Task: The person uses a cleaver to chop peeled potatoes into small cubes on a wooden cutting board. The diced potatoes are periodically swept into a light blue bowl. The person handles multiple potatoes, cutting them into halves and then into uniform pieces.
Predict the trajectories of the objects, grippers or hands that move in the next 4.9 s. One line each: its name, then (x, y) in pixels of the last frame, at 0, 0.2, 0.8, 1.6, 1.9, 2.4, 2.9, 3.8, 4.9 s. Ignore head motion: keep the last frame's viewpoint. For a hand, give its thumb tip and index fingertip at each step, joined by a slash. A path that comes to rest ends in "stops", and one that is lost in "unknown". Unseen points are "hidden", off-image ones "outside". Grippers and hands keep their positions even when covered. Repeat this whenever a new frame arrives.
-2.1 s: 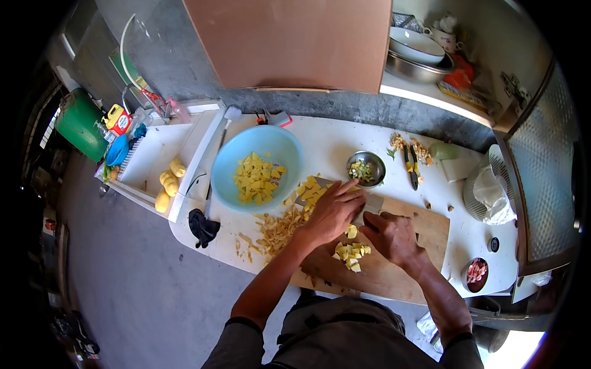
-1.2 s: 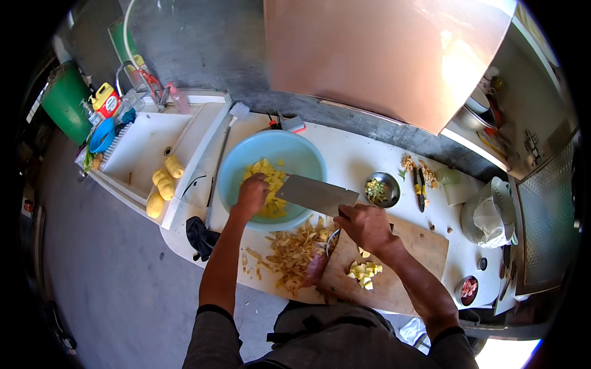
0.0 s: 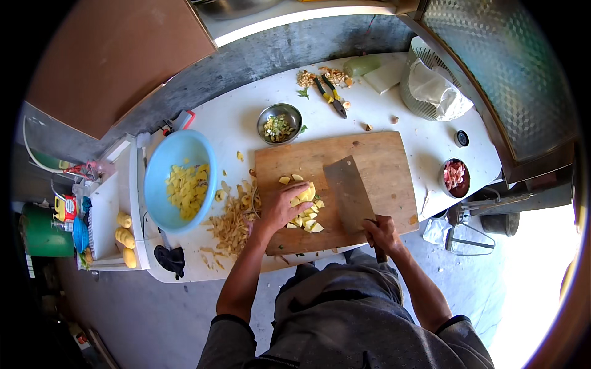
steel cleaver: (351, 196) (338, 195) (326, 199) (259, 179) (199, 171) (194, 175) (186, 158) (200, 175) (262, 170)
pile of diced potato: (305, 205) (303, 203) (303, 203) (232, 173) (170, 168) (169, 192) hidden hidden hidden
left hand: (310, 206)/(306, 184) (309, 202)/(288, 171) (321, 228)/(290, 191) (260, 176)/(226, 162) (185, 159)/(173, 156) (188, 165)/(182, 157) (198, 174)/(193, 171) (195, 173)/(194, 175) (210, 201)/(185, 187)
right hand: (364, 221)/(366, 232) (352, 221)/(354, 229) (337, 226)/(342, 234) (274, 212)/(282, 222) (211, 187)/(220, 195) (206, 190)/(216, 196) (208, 180)/(211, 186) (221, 190)/(230, 199) (285, 197)/(291, 208)

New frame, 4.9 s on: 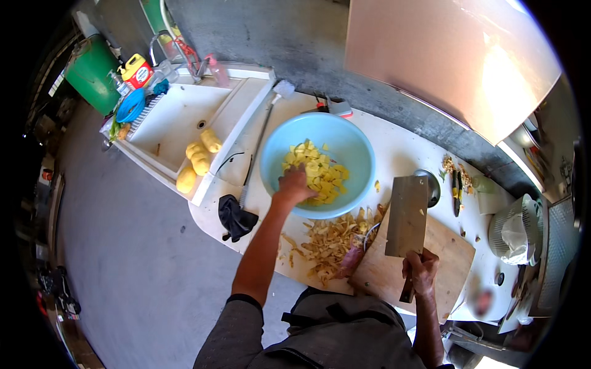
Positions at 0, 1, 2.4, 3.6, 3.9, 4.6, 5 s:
steel cleaver: (407, 219) (430, 266) (429, 265) (431, 271) (425, 269) (419, 266) (419, 264)
peeled potato: (187, 179) (187, 179) (186, 182) (412, 262) stops
left hand: (317, 196)/(300, 165) (342, 187)/(340, 184) (196, 183)/(186, 182) (397, 260)/(401, 234) (402, 263)/(394, 259) stops
right hand: (410, 251)/(408, 262) (421, 291)/(418, 295) (422, 287)/(418, 293) (434, 305)/(435, 310) (431, 301)/(432, 304) (428, 299)/(430, 303) (429, 296)/(431, 300)

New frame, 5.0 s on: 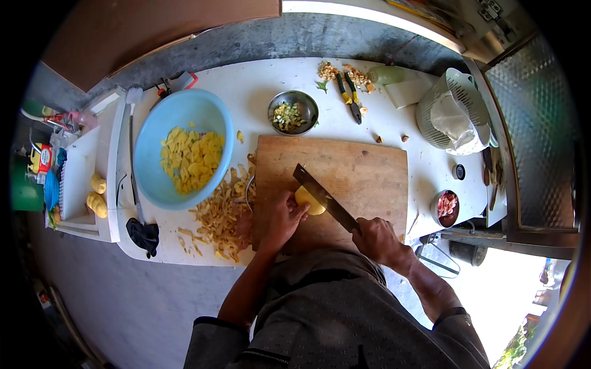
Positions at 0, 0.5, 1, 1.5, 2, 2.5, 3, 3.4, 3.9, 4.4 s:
steel cleaver: (325, 198) (318, 196) (319, 193) (346, 183) (335, 189) (369, 181) (342, 222) (336, 224) (330, 221) (328, 222)
peeled potato half: hidden hidden (282, 188) (293, 178) stops
left hand: (309, 204)/(301, 203) (317, 210)/(308, 202) (286, 184)/(274, 180) (338, 193)/(337, 190) (335, 196)/(335, 182) (322, 221)/(332, 202) (315, 234)/(316, 221) (315, 234)/(314, 220) (315, 234)/(315, 220) (305, 233)/(307, 220)
right hand: (356, 231)/(361, 234) (343, 227)/(347, 230) (341, 225)/(344, 225) (355, 220)/(360, 229) (353, 221)/(358, 228) (380, 219)/(381, 225) (372, 238)/(373, 240) (369, 235)/(375, 236) (364, 232)/(368, 234) (357, 233)/(362, 235)

